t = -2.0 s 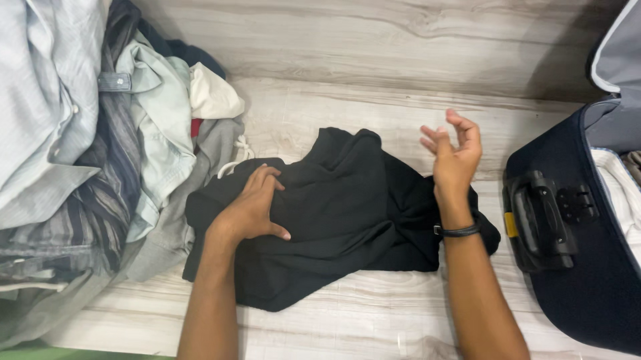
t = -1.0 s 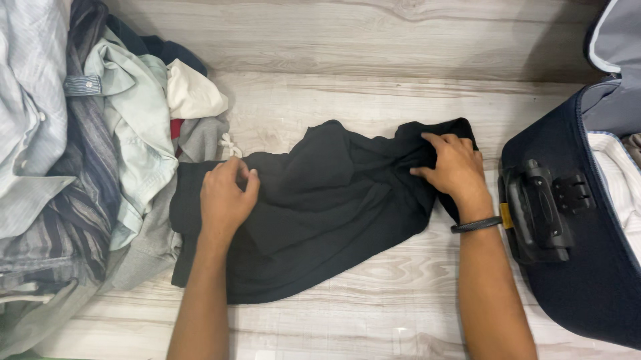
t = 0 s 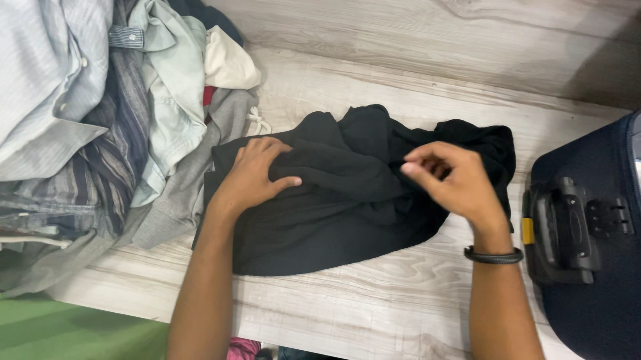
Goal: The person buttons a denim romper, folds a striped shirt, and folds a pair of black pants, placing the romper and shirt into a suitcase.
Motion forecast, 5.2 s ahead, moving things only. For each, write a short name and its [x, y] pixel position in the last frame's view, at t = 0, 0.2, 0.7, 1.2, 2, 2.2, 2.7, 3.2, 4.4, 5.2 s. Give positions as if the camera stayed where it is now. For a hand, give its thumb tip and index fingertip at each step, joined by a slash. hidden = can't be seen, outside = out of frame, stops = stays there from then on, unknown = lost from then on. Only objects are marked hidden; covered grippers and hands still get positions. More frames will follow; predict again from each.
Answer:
black garment: [351, 190] [331, 189] [351, 195] [353, 194] [367, 161] [364, 159] [374, 166] [340, 234] [313, 206] [312, 192]
left hand: [291, 173]/[285, 153] [286, 159]/[287, 148] [290, 163]/[286, 158] [327, 177]/[322, 155] [278, 168]/[270, 127] [321, 226]/[311, 156] [234, 181]/[236, 160] [176, 192]/[182, 171] [255, 202]/[258, 143] [296, 210]/[283, 140]
right hand: [401, 172]/[404, 157] [341, 196]/[340, 164] [381, 181]/[383, 143] [491, 117]/[482, 122] [429, 221]/[420, 150] [433, 185]/[417, 153] [491, 177]/[493, 169] [536, 164]/[520, 122] [458, 252]/[465, 206] [439, 121]/[431, 109]

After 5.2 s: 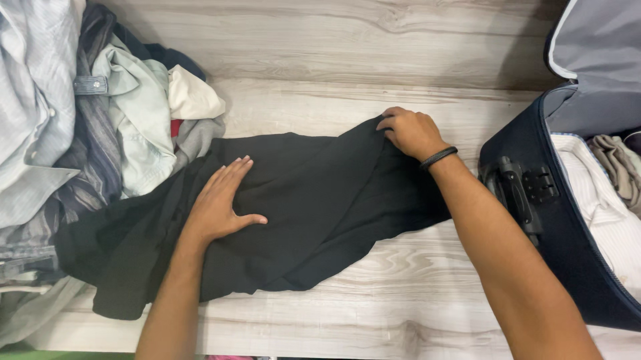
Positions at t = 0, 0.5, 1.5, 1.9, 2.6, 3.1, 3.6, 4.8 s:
black garment: [280, 205] [270, 211] [268, 214] [266, 214] [259, 227] [249, 215] [256, 210] [328, 188]
left hand: [266, 223]/[248, 159] [259, 234]/[250, 165] [242, 262]/[252, 180] [254, 235]/[248, 184] [248, 197]/[235, 198] [376, 217]/[408, 187] [349, 192]/[351, 164] [297, 236]/[285, 197]
right hand: [391, 130]/[382, 120] [439, 211]/[446, 203] [441, 134]/[453, 127] [414, 185]/[422, 170] [411, 189]/[428, 179] [434, 209]/[438, 191] [403, 200]/[411, 185] [361, 197]/[367, 164]

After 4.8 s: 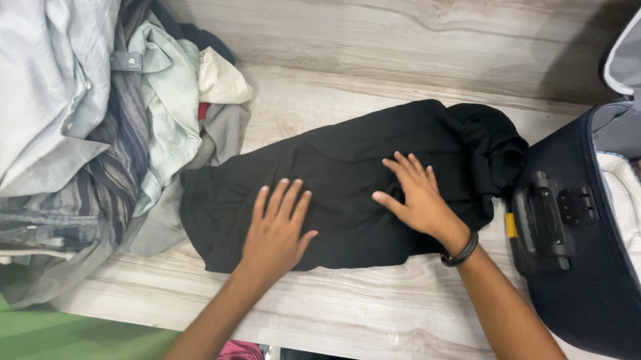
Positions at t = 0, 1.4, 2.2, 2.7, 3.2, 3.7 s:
black garment: [351, 185] [349, 157] [350, 187] [361, 193] [351, 202] [342, 201]
left hand: [315, 232]/[307, 191] [276, 266]/[290, 248] [258, 244]/[242, 170] [341, 164]/[325, 131] [343, 200]/[342, 172] [308, 233]/[293, 191]
right hand: [382, 197]/[392, 164] [406, 189]/[387, 177] [355, 289]/[349, 232] [401, 265]/[425, 264] [351, 234]/[354, 178] [360, 230]/[363, 170]

